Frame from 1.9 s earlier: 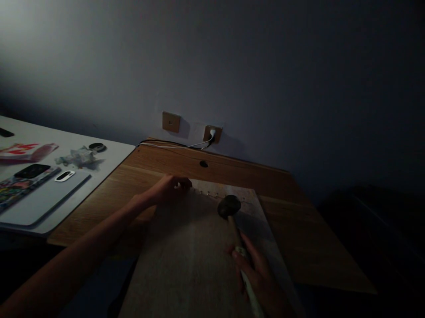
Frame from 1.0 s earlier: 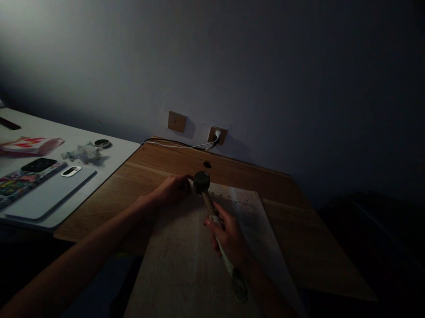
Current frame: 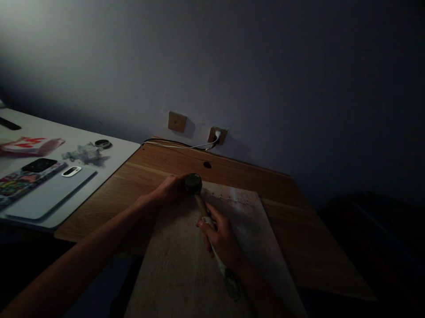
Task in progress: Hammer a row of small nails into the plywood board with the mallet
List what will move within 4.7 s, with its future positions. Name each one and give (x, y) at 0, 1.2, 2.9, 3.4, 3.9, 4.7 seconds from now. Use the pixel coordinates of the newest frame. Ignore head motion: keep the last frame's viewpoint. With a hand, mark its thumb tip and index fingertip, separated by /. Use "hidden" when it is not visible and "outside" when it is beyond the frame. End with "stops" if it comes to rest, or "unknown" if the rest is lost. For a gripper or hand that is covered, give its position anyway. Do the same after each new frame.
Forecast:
rubber mallet with pale handle: (207, 219) (247, 253) (239, 260) stops
plywood board: (211, 249) (211, 249) (291, 236) (295, 237) (279, 239) (208, 248)
left hand: (189, 191)/(194, 183) (189, 192)/(194, 184) (242, 198)/(240, 185) (245, 199)/(244, 189) (235, 196)/(234, 188) (185, 173)/(182, 173)
right hand: (198, 219)/(197, 203) (245, 248)/(234, 240) unknown

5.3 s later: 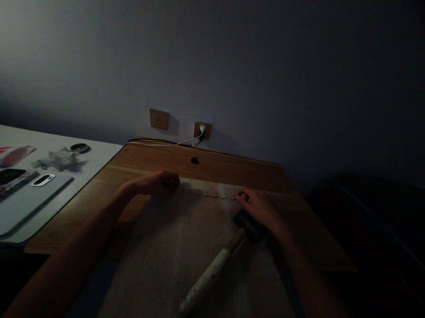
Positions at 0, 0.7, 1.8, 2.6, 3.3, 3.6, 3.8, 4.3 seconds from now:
left hand: (170, 193)/(175, 189) (176, 190)/(175, 188) (182, 191)/(185, 192) (183, 172)/(181, 177) (191, 192)/(192, 195) (194, 192)/(190, 193) (195, 192)/(190, 193) (191, 195)/(191, 195)
right hand: (238, 196)/(236, 198) (253, 180)/(251, 186) (224, 196)/(225, 197) (217, 190)/(220, 192) (235, 171)/(236, 180) (212, 183)/(215, 189) (207, 195)/(208, 195) (218, 173)/(217, 183)

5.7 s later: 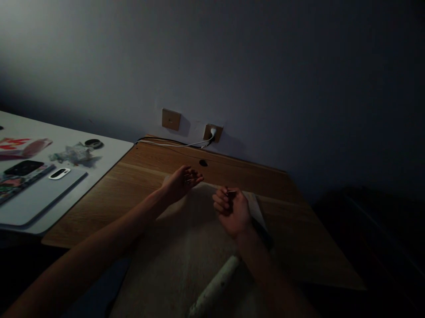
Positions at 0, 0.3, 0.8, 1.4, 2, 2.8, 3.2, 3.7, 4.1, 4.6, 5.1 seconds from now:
rubber mallet with pale handle: (234, 260) (234, 260) (234, 260) (234, 260) (234, 260) (234, 260) (234, 260) (234, 260) (234, 260) (240, 258) (269, 272)
plywood board: (205, 247) (205, 247) (205, 247) (205, 242) (207, 238) (182, 222) (153, 210) (165, 212) (203, 232) (215, 240) (211, 239)
bunch of small nails: (227, 202) (224, 221) hidden hidden (224, 223) stops
left hand: (191, 168)/(194, 170) (221, 176)/(227, 186) (249, 235)/(256, 232) (165, 241)/(174, 237) (164, 275)/(182, 256) (145, 269)/(156, 244) (92, 225)/(98, 216) (104, 231)/(115, 221) (144, 261)/(158, 252) (191, 238)/(196, 231) (214, 219)/(213, 223)
right hand: (225, 187)/(227, 195) (225, 213)/(223, 218) (231, 219)/(225, 215) (210, 223)/(202, 221) (250, 229)/(244, 233) (247, 248)/(244, 233) (209, 238)/(209, 221) (219, 237)/(220, 222) (270, 252)/(268, 242) (239, 266)/(232, 249) (264, 281)/(259, 268)

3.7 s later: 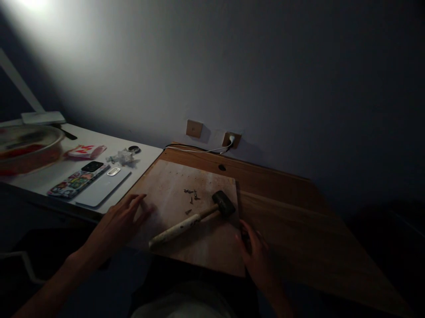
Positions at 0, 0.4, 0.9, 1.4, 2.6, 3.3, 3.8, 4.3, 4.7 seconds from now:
rubber mallet with pale handle: (197, 217) (197, 217) (255, 254) (286, 271) hidden (290, 264) (294, 260) (292, 241) (288, 238)
plywood board: (189, 208) (223, 229) (234, 236) (230, 235) stops
left hand: (146, 216)/(152, 210) (175, 244)/(186, 239) (213, 231)/(217, 226) (233, 217)/(233, 221) (252, 203)/(254, 203) (259, 205)/(264, 205) (258, 205)/(266, 201) (261, 205)/(266, 202) (263, 205)/(265, 203)
right hand: (239, 234)/(238, 222) (290, 255)/(289, 247) (258, 260)/(251, 247) (284, 277)/(279, 268) unknown

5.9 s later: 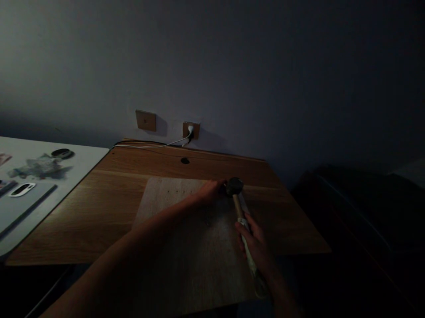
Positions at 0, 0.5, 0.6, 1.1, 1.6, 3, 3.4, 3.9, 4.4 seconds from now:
rubber mallet with pale handle: (242, 223) (249, 239) (250, 239) (249, 239) (249, 238) (234, 221) (233, 221) (234, 222) (240, 239)
left hand: (226, 194)/(228, 187) (213, 213)/(217, 211) (214, 211)/(216, 213) (214, 190)/(220, 192) (215, 191)/(218, 193) (214, 191)/(220, 185) (213, 192)/(221, 185) (213, 192)/(220, 184) (204, 210)/(204, 210)
right hand: (235, 220)/(234, 214) (243, 238)/(244, 230) (243, 239)/(245, 230) (243, 238)/(242, 229) (243, 239)/(244, 228) (224, 220)/(227, 220) (225, 221)/(226, 218) (227, 222)/(226, 218) (235, 240)/(235, 229)

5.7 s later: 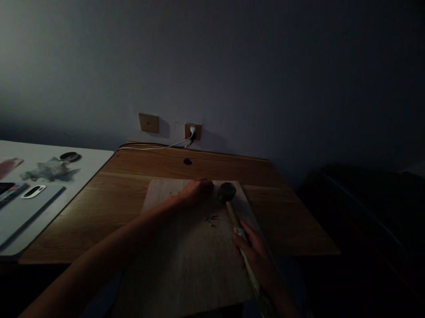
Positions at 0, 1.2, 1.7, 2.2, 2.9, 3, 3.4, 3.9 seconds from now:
rubber mallet with pale handle: (238, 231) (238, 227) (246, 232) (242, 239) (234, 231) (231, 227) (221, 218) (219, 219)
left hand: (209, 191)/(211, 193) (209, 204)/(208, 202) (212, 218)/(213, 219) (196, 191)/(200, 194) (201, 192)/(204, 193) (202, 193)/(205, 193) (201, 192)/(207, 184) (202, 192)/(206, 183)
right hand: (230, 231)/(229, 224) (229, 225)/(232, 217) (238, 231)/(239, 223) (236, 239)/(237, 229) (226, 231)/(226, 222) (223, 227)/(223, 220) (212, 218)/(213, 218) (211, 219)/(212, 217)

